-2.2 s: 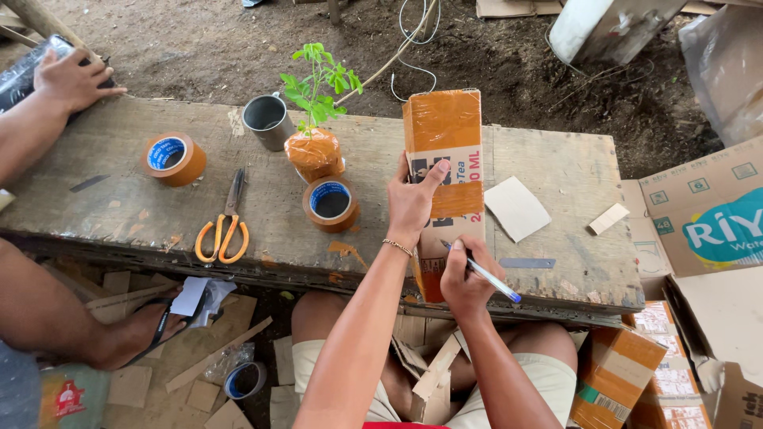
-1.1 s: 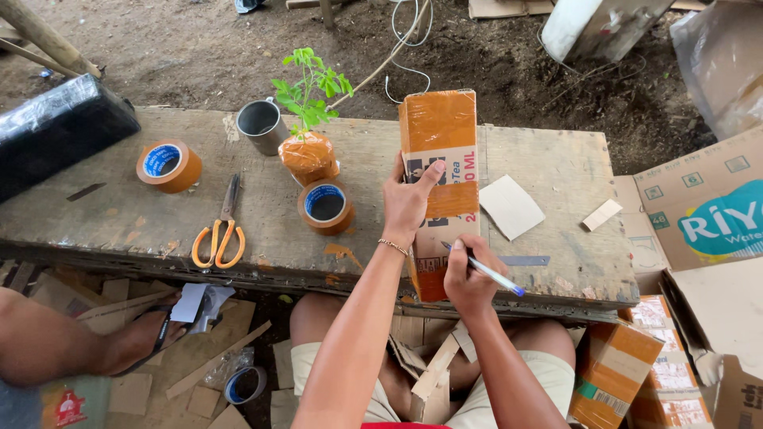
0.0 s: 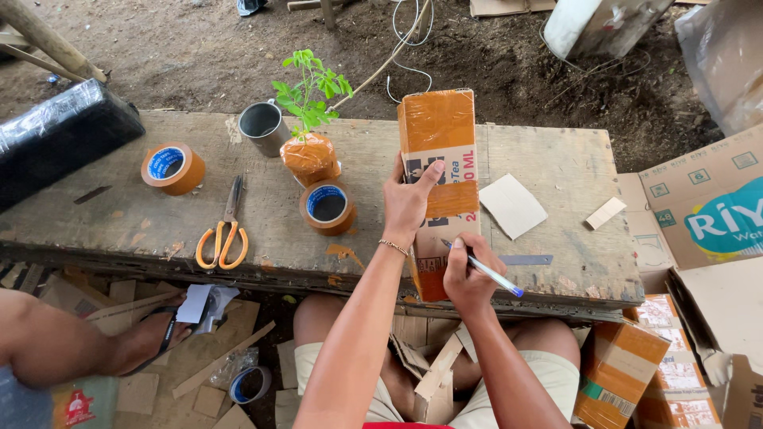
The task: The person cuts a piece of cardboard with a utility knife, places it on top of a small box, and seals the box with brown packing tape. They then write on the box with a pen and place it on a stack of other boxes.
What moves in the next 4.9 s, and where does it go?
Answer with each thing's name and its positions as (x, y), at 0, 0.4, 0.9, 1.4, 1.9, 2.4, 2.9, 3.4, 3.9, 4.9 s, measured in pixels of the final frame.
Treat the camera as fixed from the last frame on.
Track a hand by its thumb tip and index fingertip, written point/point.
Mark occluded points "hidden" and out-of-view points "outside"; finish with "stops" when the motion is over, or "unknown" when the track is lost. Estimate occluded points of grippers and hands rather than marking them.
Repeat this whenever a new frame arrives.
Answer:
right hand: (461, 241)/(459, 241) (461, 240)/(459, 240) (459, 239)/(457, 239) (464, 239)/(461, 239) (463, 239)/(461, 239) (472, 241)/(467, 240) (480, 242)/(474, 242) (477, 241)/(472, 241) (474, 240)/(469, 239) (482, 244)/(477, 243)

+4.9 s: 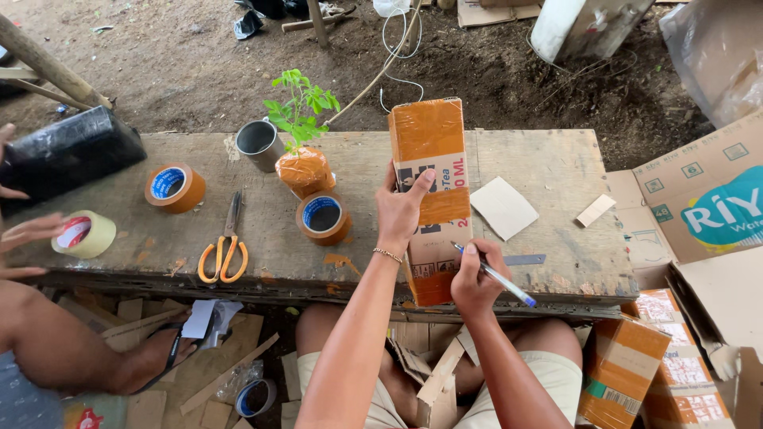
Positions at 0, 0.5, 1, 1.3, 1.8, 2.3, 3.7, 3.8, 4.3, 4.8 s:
orange-taped tea carton box: (432, 200) (454, 207) outside outside (761, 418) (668, 364) stops
blue and white pen: (498, 276) (489, 282) outside outside outside (470, 253) (439, 239) (422, 242) (410, 251) (372, 256)
square cardboard piece: (503, 209) (503, 209) (503, 209) (503, 209) (503, 209) (503, 209) (503, 209) (503, 209) (503, 209) (437, 226)
small cardboard strip: (595, 211) (595, 211) (595, 211) (595, 211) (595, 211) (595, 211) (595, 211) (595, 211) (604, 205) (476, 198)
left hand: (432, 173)/(418, 156) (423, 174)/(397, 162) (557, 247)/(559, 210) (519, 226)/(524, 207) (500, 224)/(506, 209) (448, 251)/(451, 246) (427, 254)/(418, 249) (435, 246)/(428, 252) (418, 246)/(412, 266) (377, 238)/(373, 263)
right hand: (473, 245)/(468, 245) (470, 245)/(473, 229) (623, 372)/(686, 364) outside (691, 414)/(725, 413) (469, 268)/(459, 249) (440, 249)/(444, 245) (437, 251)/(438, 246) (539, 198)/(593, 185) (430, 236)/(453, 195)

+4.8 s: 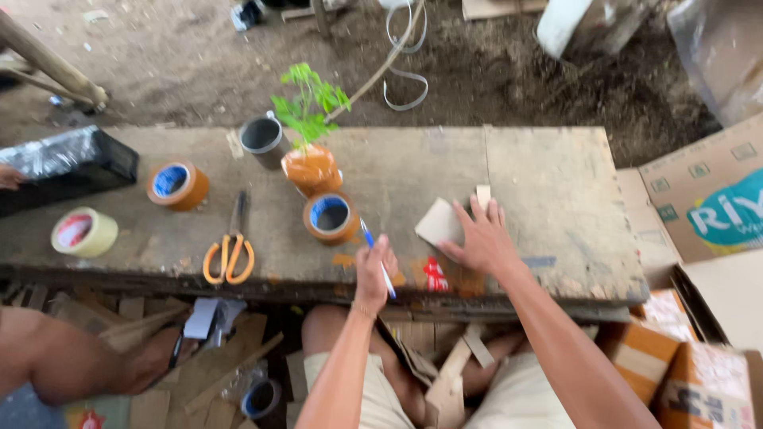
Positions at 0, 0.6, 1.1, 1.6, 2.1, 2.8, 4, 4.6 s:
blue and white pen: (378, 259) (348, 238) (271, 223) (287, 232) hidden hidden hidden hidden
square cardboard piece: (441, 225) (415, 361) (415, 361) (415, 361) hidden hidden hidden hidden
left hand: (381, 239)/(377, 264) (351, 222)/(360, 241) (291, 221)/(263, 235) (494, 265)/(482, 250) (529, 268)/(504, 222) outside outside outside
right hand: (435, 237)/(458, 194) (432, 345)/(424, 324) (392, 324)/(384, 308) (490, 280)/(506, 258) (561, 288)/(599, 276) outside outside outside

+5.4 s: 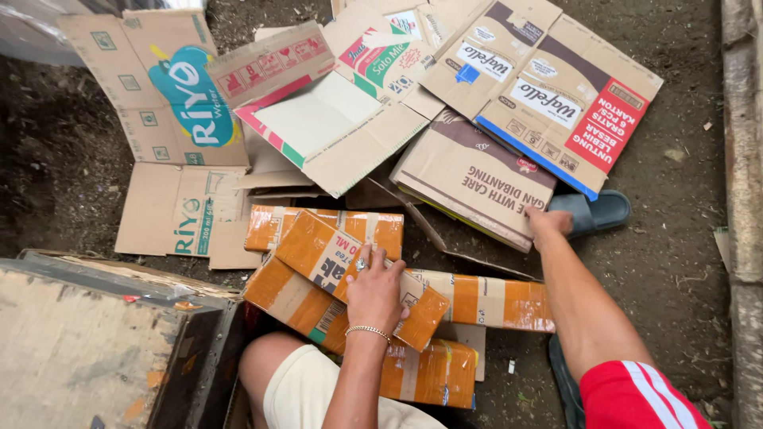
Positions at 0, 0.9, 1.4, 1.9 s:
flattened Wafello carton: (542, 89) (540, 79) (536, 66) (536, 66)
flattened brown 'handle with care' carton: (479, 169) hidden hidden outside

